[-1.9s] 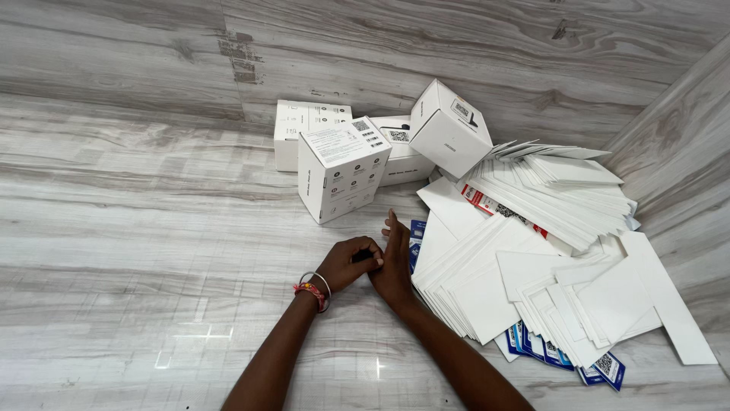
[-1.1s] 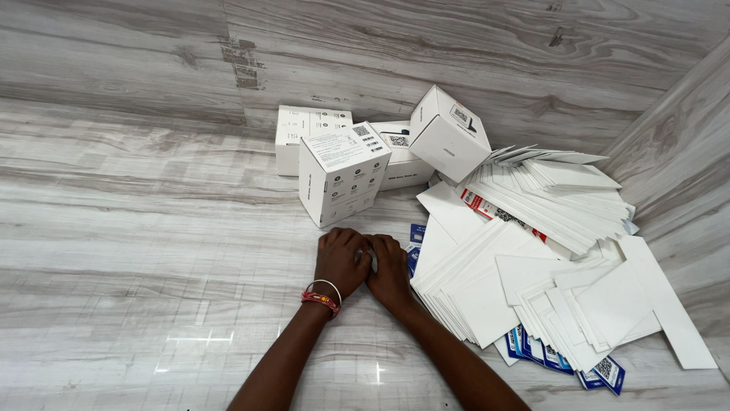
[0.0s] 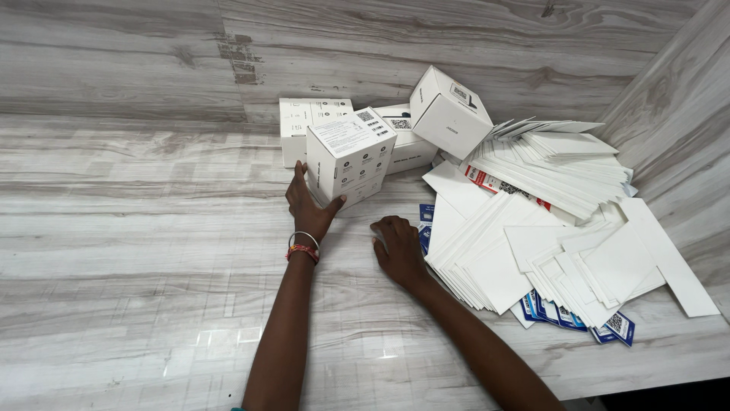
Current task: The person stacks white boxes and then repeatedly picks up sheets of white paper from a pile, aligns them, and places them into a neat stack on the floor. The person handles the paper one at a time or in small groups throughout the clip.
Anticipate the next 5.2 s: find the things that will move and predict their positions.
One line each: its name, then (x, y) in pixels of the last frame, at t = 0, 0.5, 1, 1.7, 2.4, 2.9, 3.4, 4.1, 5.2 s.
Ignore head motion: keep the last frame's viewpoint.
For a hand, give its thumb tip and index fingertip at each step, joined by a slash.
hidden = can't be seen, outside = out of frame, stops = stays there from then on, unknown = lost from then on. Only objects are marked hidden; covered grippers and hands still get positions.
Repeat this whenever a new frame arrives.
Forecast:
white cardboard box: (350, 158) (348, 159) (215, 195) (198, 122) (188, 128) stops
white cardboard box: (303, 120) (303, 120) (303, 120) (303, 120) (303, 120) (307, 117) (276, 112) (245, 125) (245, 125)
white cardboard box: (451, 112) (451, 112) (451, 112) (451, 112) (451, 112) (451, 112) (451, 112) (449, 105) (202, 88)
left hand: (346, 200)/(297, 162) (353, 207)/(306, 174) (214, 237)/(205, 189) (243, 157)/(217, 120) (238, 154)/(185, 125) (259, 169)/(217, 136) (254, 175)/(224, 140) (271, 194)/(240, 163) (294, 205)/(287, 191)
right hand: (375, 242)/(374, 225) (376, 239)/(375, 225) (372, 245)/(369, 230) (346, 227)/(343, 213) (341, 208)/(344, 184) (331, 160)/(353, 124) (307, 168)/(318, 123) (443, 139)/(473, 92) (255, 111)/(207, 86)

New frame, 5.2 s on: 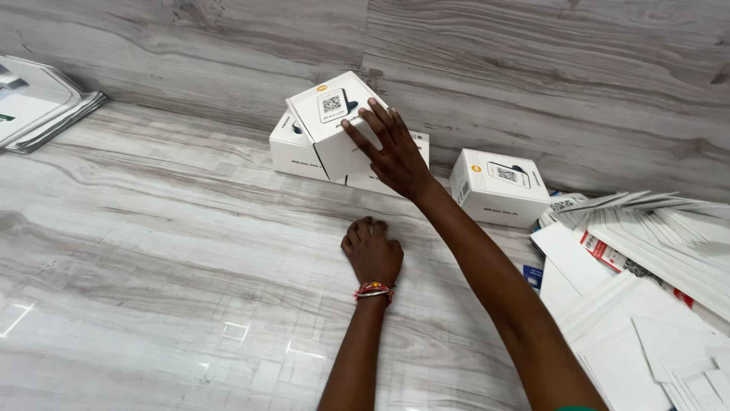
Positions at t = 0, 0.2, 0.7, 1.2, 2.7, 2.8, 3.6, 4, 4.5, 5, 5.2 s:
white cardboard box: (336, 122) (315, 117) (309, 110) (309, 110) (308, 116) stops
white cardboard box: (500, 188) (500, 188) (500, 188) (500, 188) (495, 154) (474, 141) (391, 133) stops
left hand: (389, 243)/(384, 228) (386, 245)/(383, 230) (386, 243)/(382, 228) (387, 244)/(381, 228) (389, 245)/(384, 232) (389, 246)/(385, 233) (388, 249)/(384, 236) (387, 248)/(383, 234) (429, 270)/(436, 257) (541, 352)/(528, 308) (584, 401)/(578, 336)
right hand: (375, 148)/(346, 122) (391, 132)/(362, 93) (348, 139)/(305, 110) (351, 134)/(314, 110) (510, 184)/(538, 158) (489, 172)/(519, 142) (417, 158)/(467, 148) (409, 205)/(447, 184) (636, 312)/(694, 324) (582, 303)/(631, 300) (563, 296)/(598, 286)

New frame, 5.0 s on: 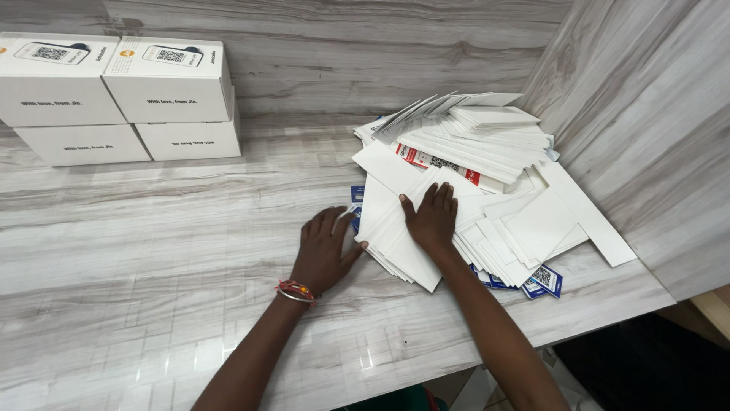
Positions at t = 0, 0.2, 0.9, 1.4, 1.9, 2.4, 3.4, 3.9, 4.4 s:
bunch of white paper sheets: (536, 226) (536, 226) (535, 229) (454, 210) (317, 199) (312, 204) (339, 195) (220, 167) (134, 179)
left hand: (365, 245)/(350, 214) (399, 269)/(384, 221) (438, 303)/(450, 259) (406, 251)/(407, 226) (292, 205)/(280, 191) (296, 191)/(289, 182) (324, 233)/(317, 218) (261, 205)/(241, 191) (260, 221)/(245, 210)
right hand: (402, 199)/(438, 185) (388, 198)/(415, 181) (570, 211)/(597, 209) (482, 200)/(510, 204) (328, 237)/(325, 213) (354, 220)/(367, 192) (343, 245)/(355, 231) (300, 205)/(300, 197) (204, 188)/(204, 190)

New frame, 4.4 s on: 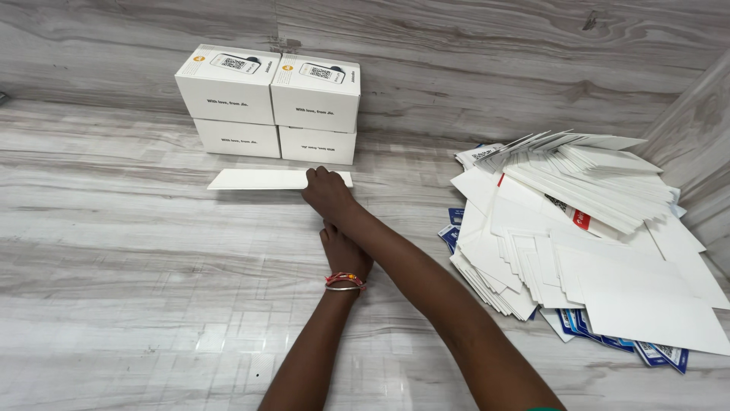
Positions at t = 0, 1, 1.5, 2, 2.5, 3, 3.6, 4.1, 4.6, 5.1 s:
bunch of white paper sheets: (279, 179) (316, 183) stops
bunch of white paper sheets: (639, 297) (639, 297) (625, 291) (499, 248) (475, 269) (470, 261) (470, 228) (460, 218) (450, 222) (275, 172)
left hand: (368, 233)/(357, 219) (406, 257)/(408, 244) (426, 269)/(429, 254) (425, 268)/(407, 217) (423, 266)/(416, 235) (442, 283)/(430, 249) (438, 250)/(427, 225) (428, 247)/(414, 230) (395, 223)/(411, 209) (271, 180)/(278, 171)
right hand: (323, 194)/(323, 195) (570, 248)/(602, 245) (608, 275)/(617, 253) (461, 218)/(480, 203) (442, 245)/(438, 227) (466, 229)/(462, 217) (464, 237)/(461, 231) (454, 243)/(452, 228) (438, 242)/(438, 228) (414, 264)/(413, 241)

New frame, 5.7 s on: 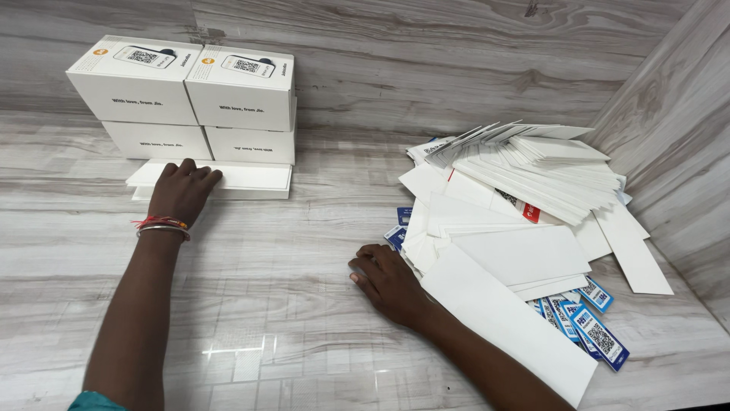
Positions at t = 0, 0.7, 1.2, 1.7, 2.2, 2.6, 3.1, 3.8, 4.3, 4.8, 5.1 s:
bunch of white paper sheets: hidden hidden hidden hidden (505, 240) (503, 243) (436, 237) (312, 231) (376, 304) (366, 257) (372, 196)
left hand: (207, 187)/(214, 176) (218, 194)/(229, 170) (293, 195)/(270, 175) (378, 215)/(375, 191) (478, 347)/(485, 303) (477, 338)/(466, 289) (391, 260)/(367, 222) (269, 191)/(266, 191) (371, 235)/(368, 236) (334, 204)/(320, 194) (348, 215)/(342, 194)
right hand: (354, 278)/(354, 264) (353, 279)/(355, 264) (353, 281)/(355, 265) (418, 226)/(411, 225) (497, 209)/(503, 210) (462, 203)/(461, 201) (421, 243)/(431, 217) (453, 276)/(440, 226) (422, 227)/(442, 223) (389, 248)/(395, 223) (404, 210)/(406, 190)

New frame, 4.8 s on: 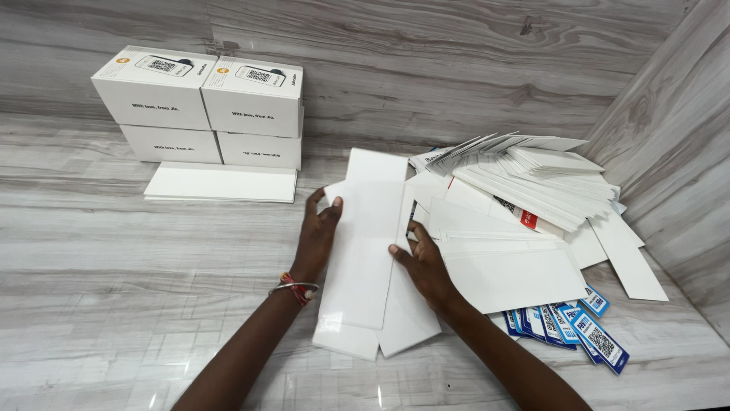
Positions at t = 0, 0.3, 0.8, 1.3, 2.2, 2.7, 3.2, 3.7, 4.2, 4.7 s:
bunch of white paper sheets: (367, 253) (374, 194) (367, 195) (278, 170) (229, 176) stops
bunch of white paper sheets: (510, 274) (510, 274) (510, 274) (510, 274) (510, 274) (510, 274) (510, 274) (512, 275) (425, 228) (402, 229)
left hand: (339, 203)/(326, 195) (352, 211)/(347, 193) (350, 218)/(343, 210) (239, 186)/(226, 177) (180, 178)/(156, 177) (198, 183)/(153, 169) (297, 209)/(294, 179) (469, 333)/(487, 303) (348, 230)/(343, 205) (322, 199)/(300, 181)
right hand: (389, 245)/(395, 224) (404, 209)/(406, 191) (381, 232)/(381, 212) (330, 193)/(323, 182) (261, 198)/(253, 178) (267, 202)/(299, 170) (338, 283)/(347, 244) (518, 263)/(536, 240) (411, 231)/(427, 213) (377, 279)/(393, 226)

